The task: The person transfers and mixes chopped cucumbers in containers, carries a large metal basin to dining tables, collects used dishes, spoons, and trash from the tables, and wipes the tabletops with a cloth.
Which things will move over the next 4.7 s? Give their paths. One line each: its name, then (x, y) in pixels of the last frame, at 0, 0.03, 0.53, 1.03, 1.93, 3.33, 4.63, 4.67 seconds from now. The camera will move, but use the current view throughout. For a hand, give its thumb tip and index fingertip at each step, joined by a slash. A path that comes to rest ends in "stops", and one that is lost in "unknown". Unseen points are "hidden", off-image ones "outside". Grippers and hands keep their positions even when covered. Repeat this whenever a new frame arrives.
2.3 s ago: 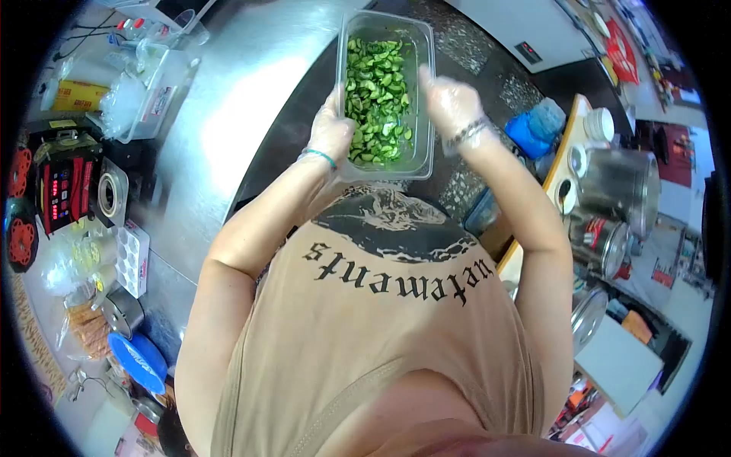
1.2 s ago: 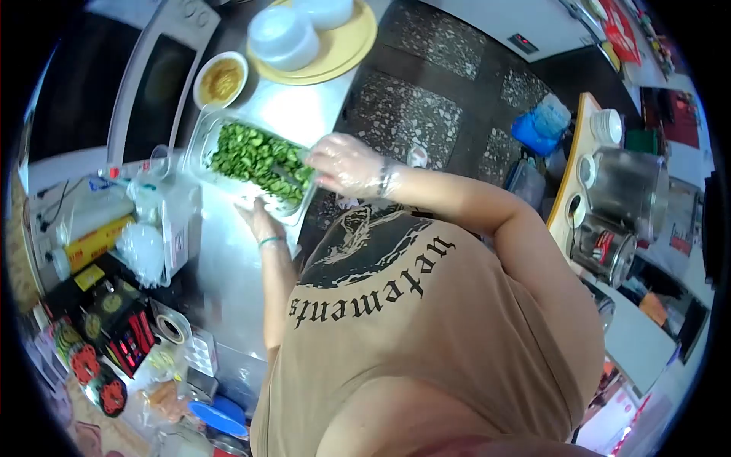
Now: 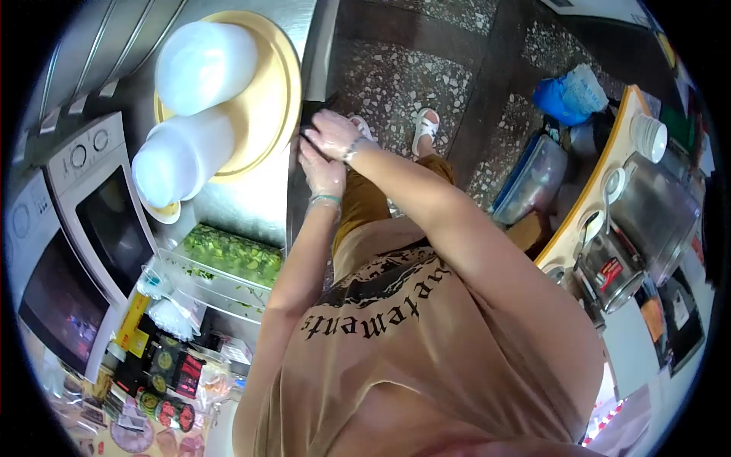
clear rectangular plastic container of cucumbers: (223, 265) (223, 265) (223, 265) (223, 265) (223, 265) (104, 93) hidden hidden
stainless steel fridge door: (320, 51) (329, 51) (509, 40) (502, 23) (480, 14) hidden hidden hidden
left hand: (334, 152)/(303, 137) (340, 154)/(308, 136) (449, 130)/(428, 101) (340, 102)/(333, 98) (320, 83)/(322, 83) (34, 278)/(37, 274) unknown
right hand: (309, 131)/(315, 124) (321, 132)/(328, 125) (521, 75)/(544, 66) (554, 58)/(572, 48) (558, 54)/(573, 40) (49, 185)/(54, 177) unknown

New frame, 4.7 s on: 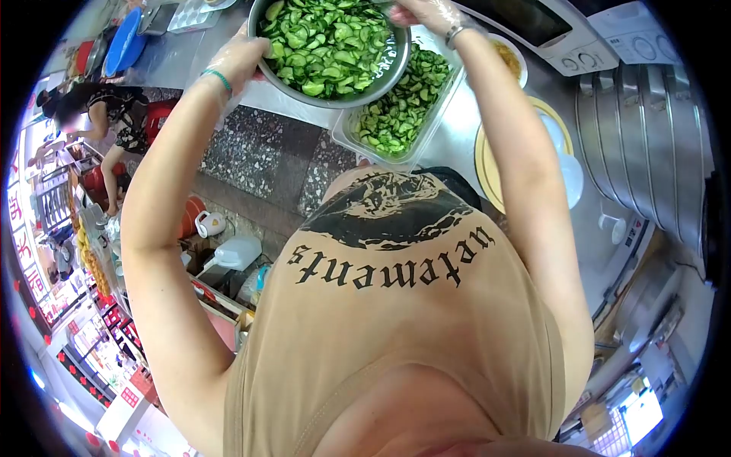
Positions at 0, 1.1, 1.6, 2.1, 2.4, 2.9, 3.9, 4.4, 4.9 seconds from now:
round metal bowl of sliced cucumbers: (329, 42) (325, 42) (321, 45) (318, 47) (321, 47) (321, 45) (318, 40) (303, 46) (298, 73)
metal serving spoon: (380, 6) hidden (380, 48) (378, 53) (377, 56) (376, 52) (374, 45) (424, 57) (429, 71)
left hand: (272, 45)/(273, 24) (272, 47)/(264, 19) (270, 52)/(261, 25) (265, 53)/(258, 24) (270, 54)/(261, 24) (273, 53)/(263, 23) (270, 52)/(260, 28) (259, 74)/(254, 61) (290, 118)/(285, 108)
right hand: outside/(391, 7) (396, 18)/(399, 20) (419, 37)/(410, 35) (378, 50)/(374, 49) (404, 45)/(391, 44) (405, 21)/(403, 23) (393, 45)/(381, 42) (445, 56)/(433, 54) (463, 74)/(455, 70)

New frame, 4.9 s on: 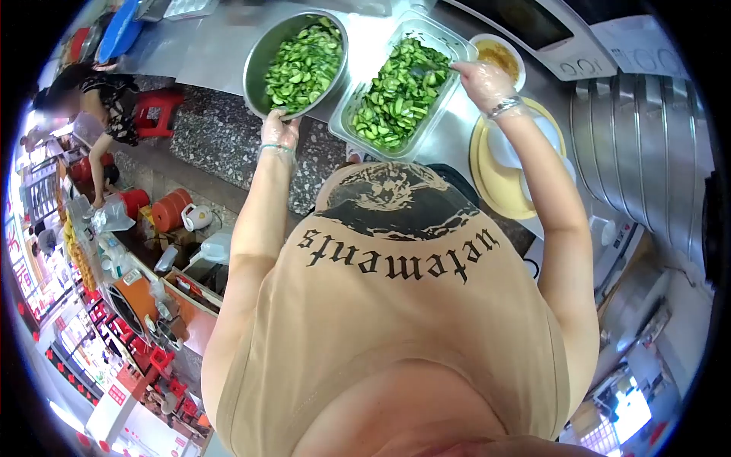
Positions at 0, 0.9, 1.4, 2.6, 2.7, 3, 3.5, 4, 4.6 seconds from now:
clear rectangular plastic container of cucumbers: (400, 89) (400, 89) (409, 79) (441, 84) stops
round metal bowl of sliced cucumbers: (297, 64) (328, 52) stops
metal serving spoon: (432, 69) (456, 58) (444, 98) (484, 56) (480, 54) (471, 51) (437, 60) (449, 100) (431, 123)
left hand: (286, 109)/(281, 99) (347, 112)/(344, 112) (363, 118)/(357, 120) (396, 125)/(388, 128) stops
right hand: (466, 74)/(458, 69) (475, 76)/(474, 76) (464, 108)/(464, 103) (490, 78)/(491, 77) (486, 76)/(488, 74) (476, 71)/(478, 69) (458, 82)/(454, 62) (450, 132)/(452, 117) (468, 108)/(468, 86)

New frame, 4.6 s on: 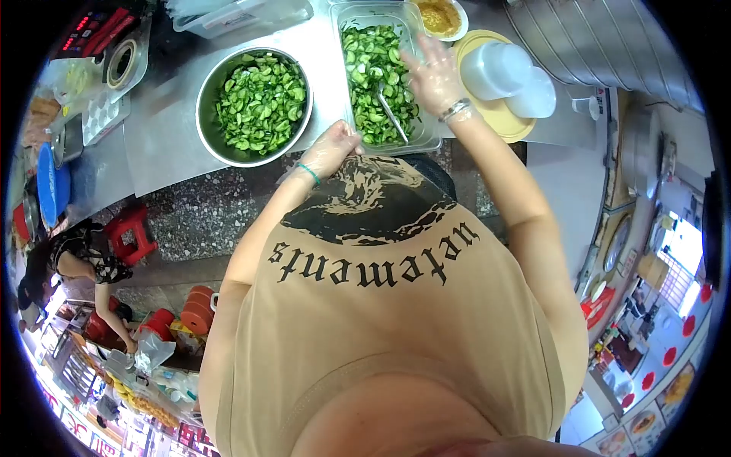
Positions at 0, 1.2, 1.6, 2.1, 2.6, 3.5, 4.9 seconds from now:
clear rectangular plastic container of cucumbers: (383, 78) (339, 93) (330, 101) (332, 104) (339, 104) (347, 106) (339, 104)
metal serving spoon: (391, 114) (327, 115) (324, 155) (317, 155) (319, 141) (323, 115) (324, 164)
left hand: (361, 134)/(354, 142) (318, 138)/(311, 134) (313, 176)/(321, 152) (307, 169)/(315, 152) (330, 159)/(328, 145) (314, 168)/(295, 155) (301, 162)/(284, 149)
right hand: (415, 78)/(403, 58) (364, 95)/(368, 96) (355, 101)/(367, 103) (358, 106)/(371, 106) (364, 108)/(371, 105) (340, 114)/(331, 111) (344, 156)/(331, 159)

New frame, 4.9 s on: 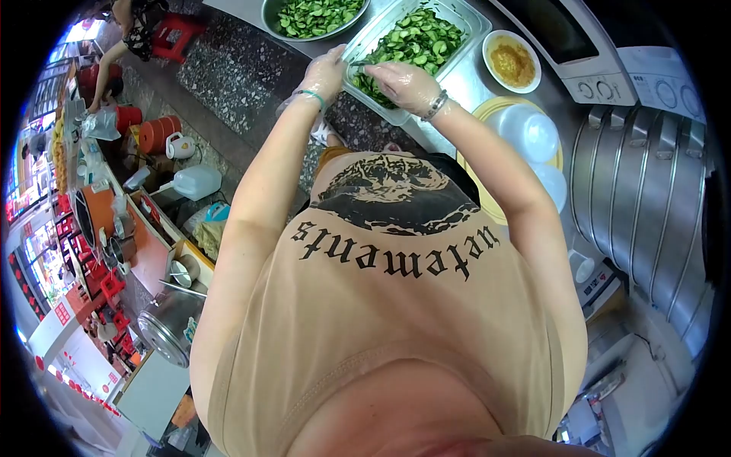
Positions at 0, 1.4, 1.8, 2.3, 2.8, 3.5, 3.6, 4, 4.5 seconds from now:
clear rectangular plastic container of cucumbers: (411, 55) (416, 55) (423, 64) (419, 63) (425, 67) (268, 54) (214, 80) (90, 169) (78, 194)
metal serving spoon: (360, 64) (392, 107) (398, 109) (405, 112) (402, 109) (264, 143) (231, 150) (112, 181) (91, 176)
left hand: (342, 62)/(342, 45) (363, 78)/(358, 67) (379, 74)/(368, 63) (383, 59)/(373, 51) (391, 55)/(380, 59) (178, 89)/(183, 108) (148, 118)/(155, 134) (87, 188)/(93, 195) (80, 206)/(87, 207)
right hand: (378, 78)/(368, 69) (399, 111)/(399, 105) (405, 108)/(400, 94) (398, 140)/(401, 93) (456, 79)/(458, 91) (295, 10)/(304, 9) (230, 27)/(239, 26) (90, 129)/(95, 128) (74, 153)/(78, 150)

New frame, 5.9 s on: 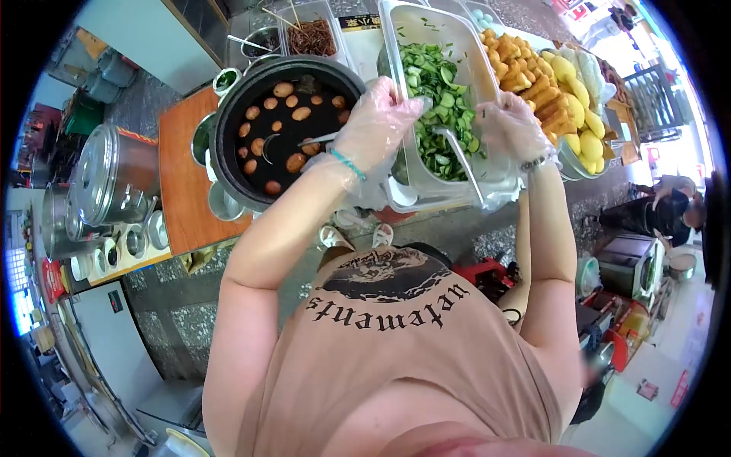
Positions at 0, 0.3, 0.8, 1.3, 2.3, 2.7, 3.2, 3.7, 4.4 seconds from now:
clear rectangular plastic container of cucumbers: (443, 105) (429, 41) outside (389, 15) (376, 57) (376, 57) hidden hidden hidden
metal serving spoon: (460, 160) (452, 80) (402, 15) (390, 35) hidden hidden hidden hidden hidden
left hand: (419, 103)/(400, 111) (406, 28)/(389, 37) outside (370, 25)/(362, 25) (221, 72)/(204, 61) (249, 392)/(246, 389) outside outside outside
right hand: (486, 110)/(487, 110) (472, 43)/(469, 42) outside (408, 14)/(410, 15) outside/(443, 0) (201, 360)/(231, 351) outside outside (184, 449)/(183, 445)

